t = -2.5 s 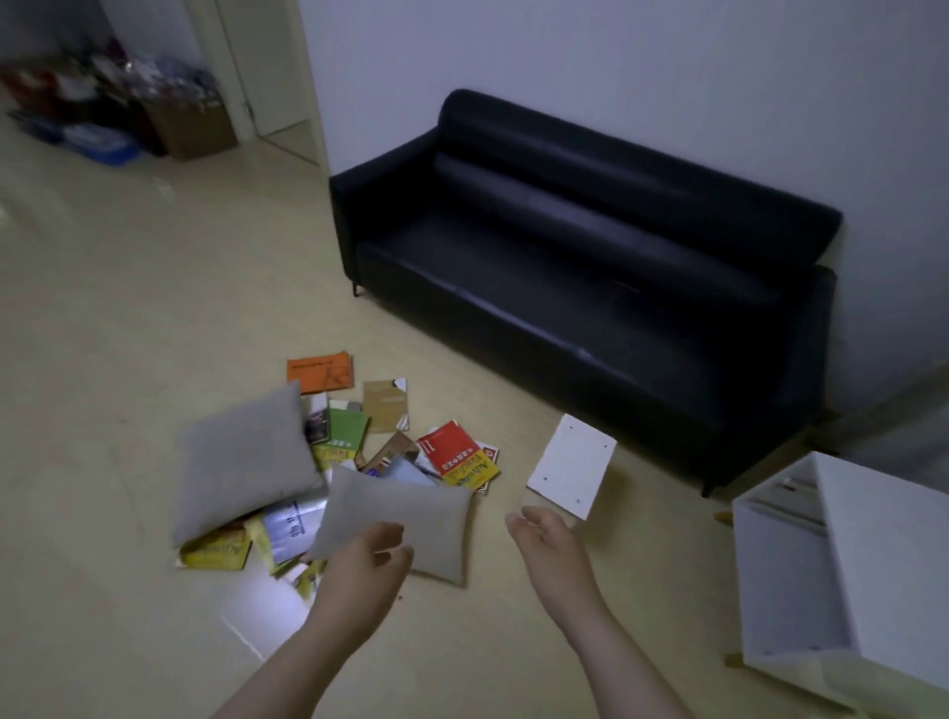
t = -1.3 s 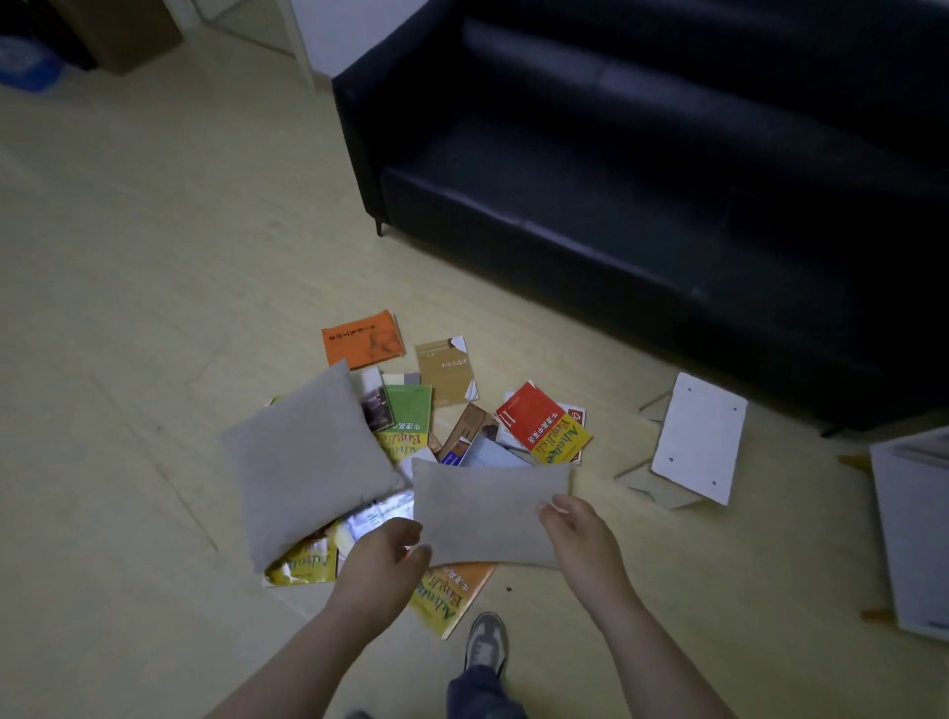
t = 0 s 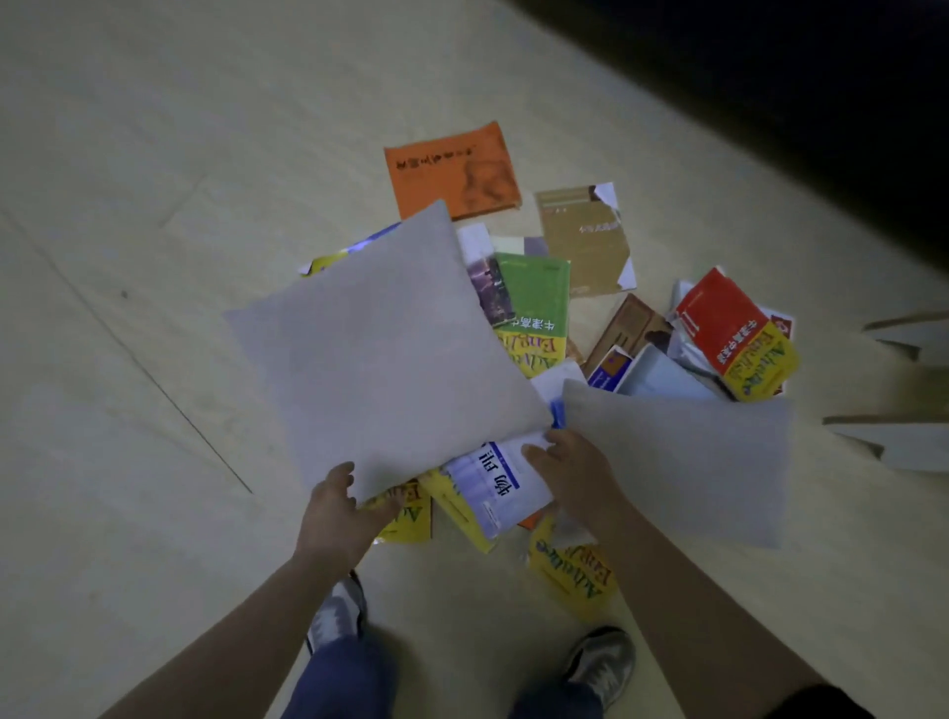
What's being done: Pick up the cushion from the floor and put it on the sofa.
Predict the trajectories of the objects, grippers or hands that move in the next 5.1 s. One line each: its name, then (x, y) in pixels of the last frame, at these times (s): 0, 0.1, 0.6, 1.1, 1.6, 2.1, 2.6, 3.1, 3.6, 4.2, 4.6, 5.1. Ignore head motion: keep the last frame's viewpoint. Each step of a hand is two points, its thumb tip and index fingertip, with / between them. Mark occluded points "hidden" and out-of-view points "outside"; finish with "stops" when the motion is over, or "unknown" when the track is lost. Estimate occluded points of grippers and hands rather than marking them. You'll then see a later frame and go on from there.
large square beige cushion: (385, 356) (385, 356) (384, 355) (392, 356) (433, 349) (724, 409) hidden hidden hidden hidden hidden hidden
left hand: (401, 497)/(350, 461) (401, 494)/(348, 469) (377, 470)/(383, 493) (368, 461)/(361, 457) (321, 377)/(316, 368) unknown
right hand: (524, 442)/(538, 436) (504, 444)/(520, 436) (444, 436)/(462, 436) (457, 411)/(466, 408) (503, 322)/(508, 323) outside unknown

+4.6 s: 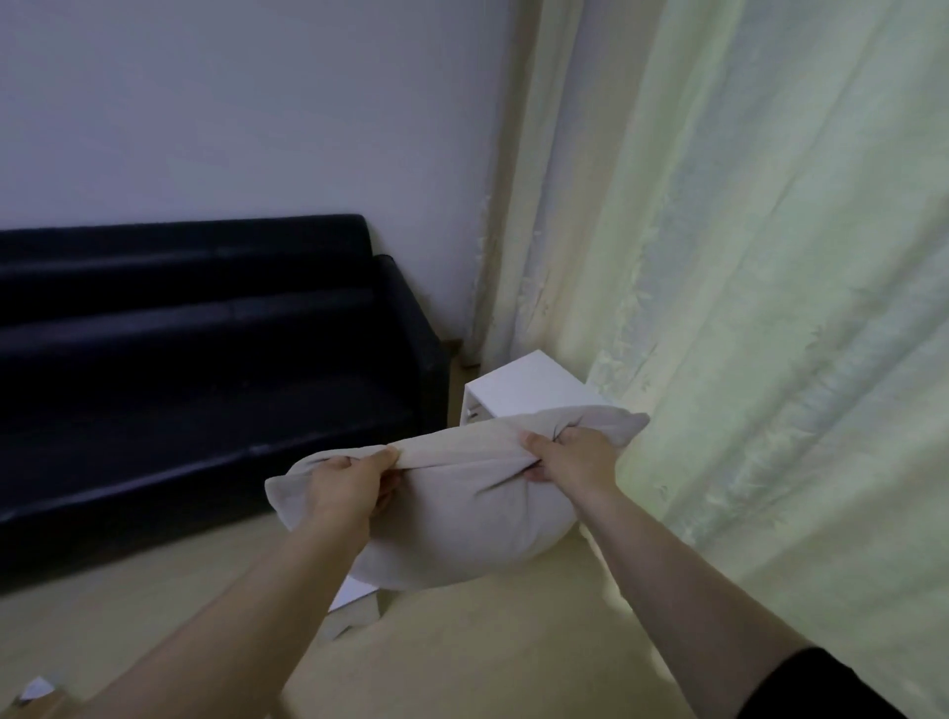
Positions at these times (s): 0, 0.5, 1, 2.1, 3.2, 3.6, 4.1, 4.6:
large square beige cushion: (457, 497) (422, 411) (422, 347) (317, 317) (304, 336) (286, 352) (300, 334) (339, 302)
left hand: (395, 449)/(388, 461) (369, 358)/(363, 368) (391, 293)/(387, 301) (277, 266)/(276, 277) (271, 290)/(260, 297) (254, 323)/(240, 323) (278, 300)/(274, 301) (357, 264)/(354, 262)
right hand: (524, 431)/(533, 454) (477, 349)/(480, 364) (471, 288)/(474, 297) (343, 255)/(345, 260) (309, 270)/(312, 275) (320, 290)/(323, 294) (304, 286)/(306, 292) (376, 259)/(375, 259)

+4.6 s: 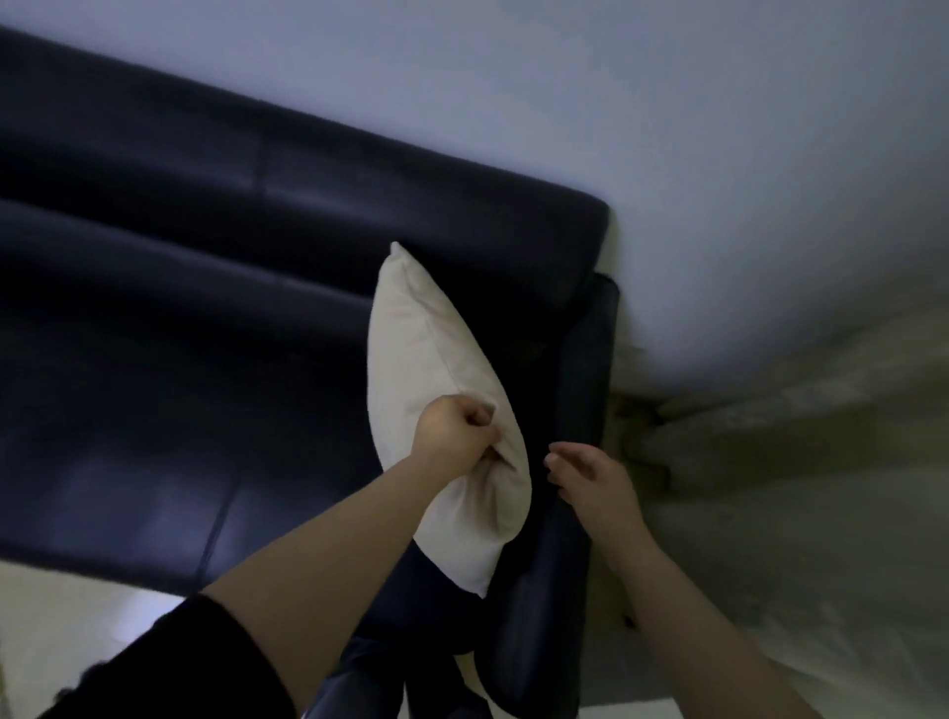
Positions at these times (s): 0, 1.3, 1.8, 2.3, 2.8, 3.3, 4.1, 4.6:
large square beige cushion: (442, 415) (418, 423) (393, 374) (390, 353) stops
left hand: (496, 432)/(487, 438) (421, 393)/(406, 404) (380, 304)/(383, 308) (385, 364)/(384, 338) (376, 443)/(375, 408) outside/(359, 703) outside unknown
right hand: (547, 456)/(547, 445) (548, 454)/(531, 436) (530, 332)/(524, 328) (492, 379)/(530, 342) (483, 456)/(503, 416) outside/(523, 678) outside outside

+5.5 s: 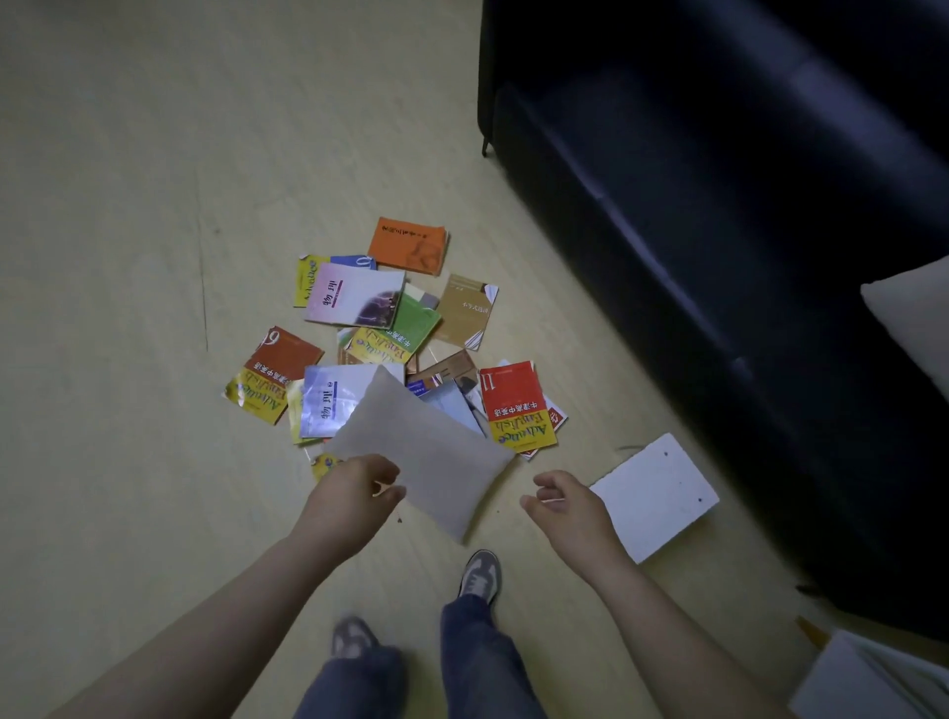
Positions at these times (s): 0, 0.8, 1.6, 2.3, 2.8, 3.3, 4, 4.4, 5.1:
small rectangular beige cushion: (420, 452) (420, 452) (424, 445) (418, 455) (398, 449) (381, 411) outside outside outside
left hand: (400, 482)/(397, 472) (384, 427)/(374, 407) (411, 445)/(427, 402) (421, 443)/(417, 426) (401, 439)/(412, 415) (382, 384)/(395, 362) (637, 627)/(614, 594) outside outside
right hand: (526, 493)/(534, 477) (449, 456)/(470, 445) (441, 458)/(473, 425) (444, 449)/(460, 448) (450, 437)/(459, 452) (475, 400)/(479, 424) outside unknown

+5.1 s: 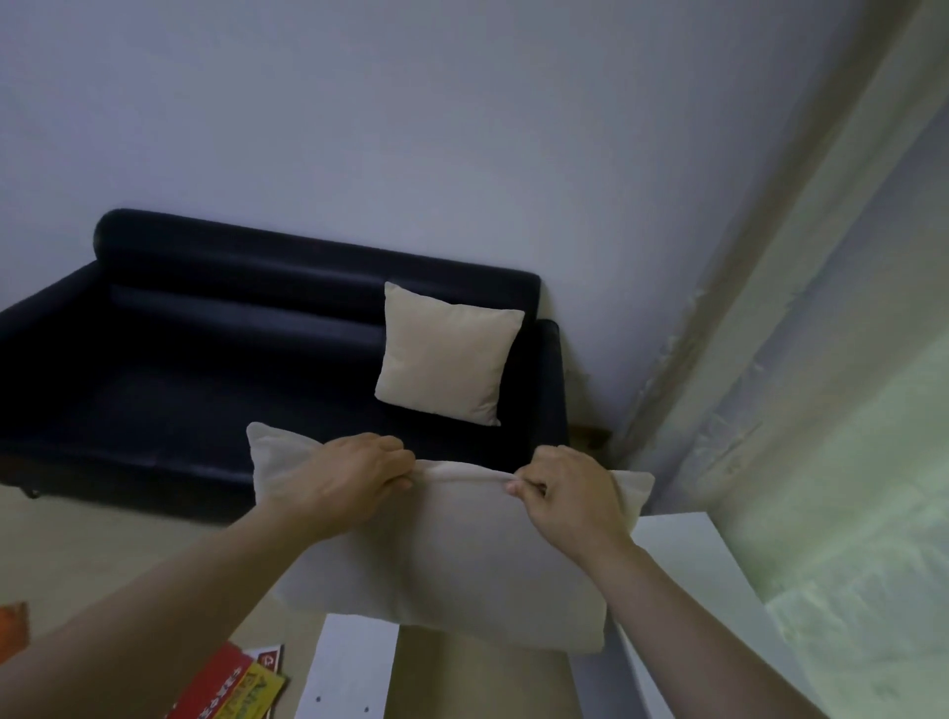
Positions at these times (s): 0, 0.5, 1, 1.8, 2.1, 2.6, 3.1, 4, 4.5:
small rectangular beige cushion: (448, 544) (461, 460) (478, 397) (398, 352) (384, 340) (350, 340) (306, 338) (314, 347) (312, 347)
left hand: (415, 469)/(416, 475) (442, 378)/(434, 389) (470, 326)/(466, 337) (384, 284)/(383, 291) (366, 281)/(368, 285) (324, 276)/(328, 277) (279, 285)/(283, 291) (291, 304)/(291, 307) (323, 302)/(323, 303)
right hand: (507, 469)/(506, 484) (507, 382)/(511, 397) (520, 326)/(527, 340) (429, 294)/(444, 299) (414, 287)/(431, 282) (370, 280)/(377, 283) (327, 291)/(330, 293) (339, 312)/(340, 314) (358, 305)/(358, 306)

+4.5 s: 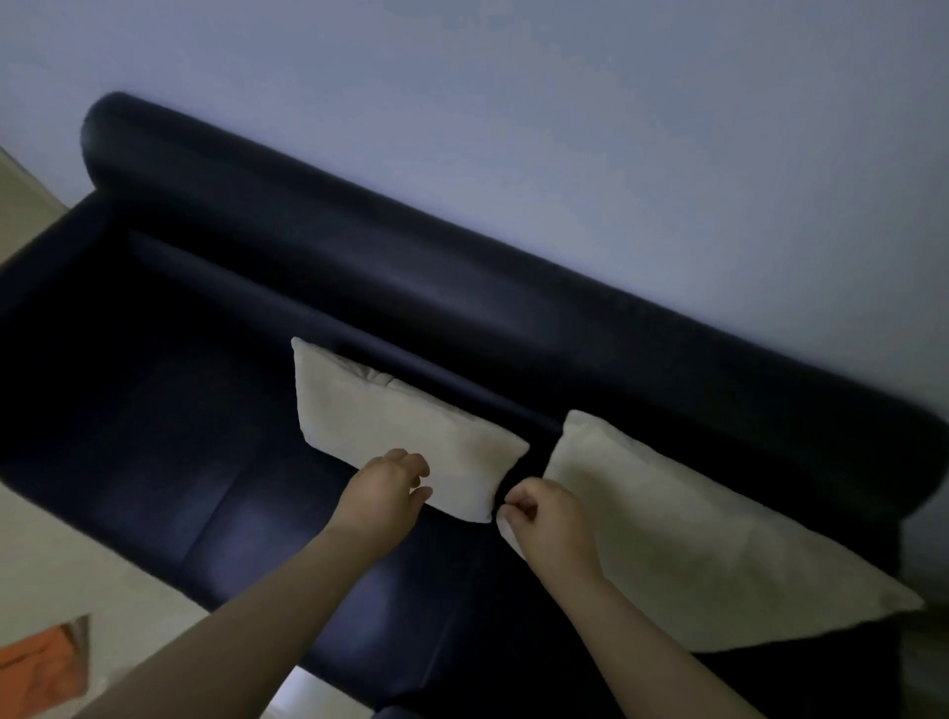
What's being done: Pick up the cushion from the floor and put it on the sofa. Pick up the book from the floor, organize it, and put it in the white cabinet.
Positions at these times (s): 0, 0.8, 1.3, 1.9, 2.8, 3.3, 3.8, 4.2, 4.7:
left hand: (427, 475)/(427, 461) outside outside unknown
right hand: (504, 502)/(504, 502) outside outside outside outside outside outside outside outside

